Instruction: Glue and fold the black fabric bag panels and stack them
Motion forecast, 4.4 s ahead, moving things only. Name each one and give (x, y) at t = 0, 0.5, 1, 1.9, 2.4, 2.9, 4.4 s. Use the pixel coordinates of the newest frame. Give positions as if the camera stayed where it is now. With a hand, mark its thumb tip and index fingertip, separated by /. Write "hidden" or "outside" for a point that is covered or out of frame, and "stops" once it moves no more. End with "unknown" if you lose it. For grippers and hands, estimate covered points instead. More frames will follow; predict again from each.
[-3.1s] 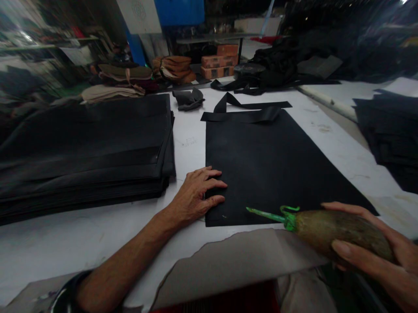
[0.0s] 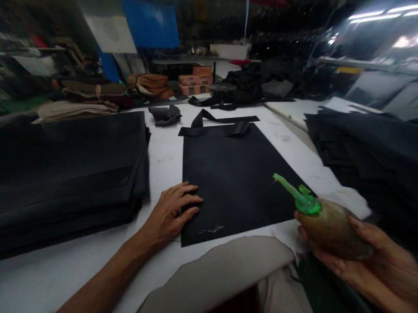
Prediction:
glue bottle with green nozzle: (330, 226) outside outside (402, 238) (391, 224) (378, 227) (374, 230)
left hand: (196, 208)/(202, 201) (192, 202)/(195, 195) (290, 249)/(297, 244) (303, 229)/(297, 229) (299, 229)/(296, 227) (300, 227)/(292, 213) (296, 231)/(291, 214)
right hand: (350, 215)/(326, 210) outside/(403, 212) outside (413, 236)/(384, 221) (390, 221)/(380, 206) (376, 227)/(368, 211) (370, 233)/(365, 213)

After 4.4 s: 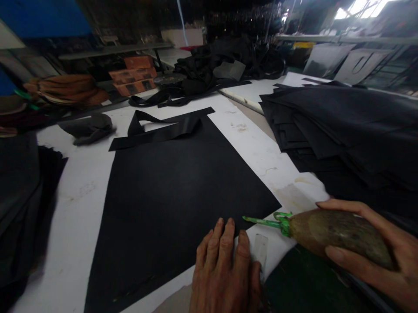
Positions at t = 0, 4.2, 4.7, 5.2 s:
glue bottle with green nozzle: (333, 235) hidden hidden outside
black fabric strip: (156, 136) (183, 141) (216, 163) (224, 164)
right hand: (328, 243)/(322, 210) (179, 141)/(181, 136) (236, 179)/(231, 179) (260, 197)/(242, 198)

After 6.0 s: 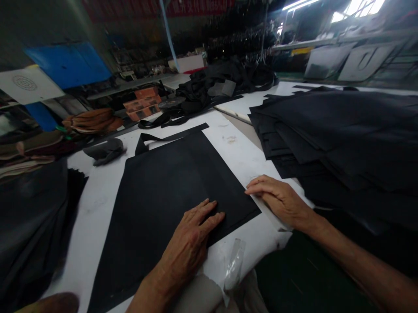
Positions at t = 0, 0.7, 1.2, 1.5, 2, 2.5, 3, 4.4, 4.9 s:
black fabric strip: (219, 172) (214, 175) (213, 175) (213, 175) (212, 176) (211, 177) (208, 175) hidden hidden
left hand: (203, 227)/(224, 215) (204, 227)/(225, 215) (221, 223)/(224, 214) (220, 221)/(223, 212) (218, 227)/(231, 227) (217, 229)/(231, 229) (217, 232)/(230, 232) unknown
right hand: (261, 193)/(244, 196) (241, 207)/(239, 198) (241, 206)/(238, 197) (241, 205)/(239, 197) (241, 205)/(238, 197) (238, 214)/(238, 199) (248, 209)/(237, 196) (133, 152)/(139, 151) (127, 153)/(133, 152)

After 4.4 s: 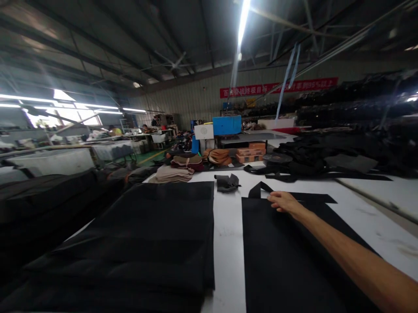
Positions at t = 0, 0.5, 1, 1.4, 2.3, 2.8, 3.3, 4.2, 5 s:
black fabric strip: (278, 194) (271, 192) (279, 228) (283, 278) (269, 273) (270, 274) (271, 275) (272, 277) (276, 280)
right hand: (267, 195)/(268, 195) (252, 190)/(254, 191) (289, 257)/(292, 263) outside outside outside outside outside outside

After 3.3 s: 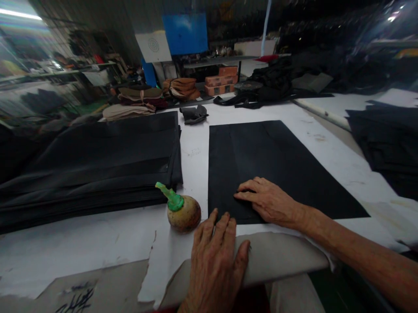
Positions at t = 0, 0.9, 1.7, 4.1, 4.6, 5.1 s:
left hand: (242, 240)/(237, 220) (234, 238)/(236, 219) (234, 241)/(230, 214) (207, 308)/(214, 276) unknown
right hand: (251, 200)/(233, 197) (243, 217)/(233, 197) (261, 225)/(235, 212) (394, 271)/(378, 251) outside outside

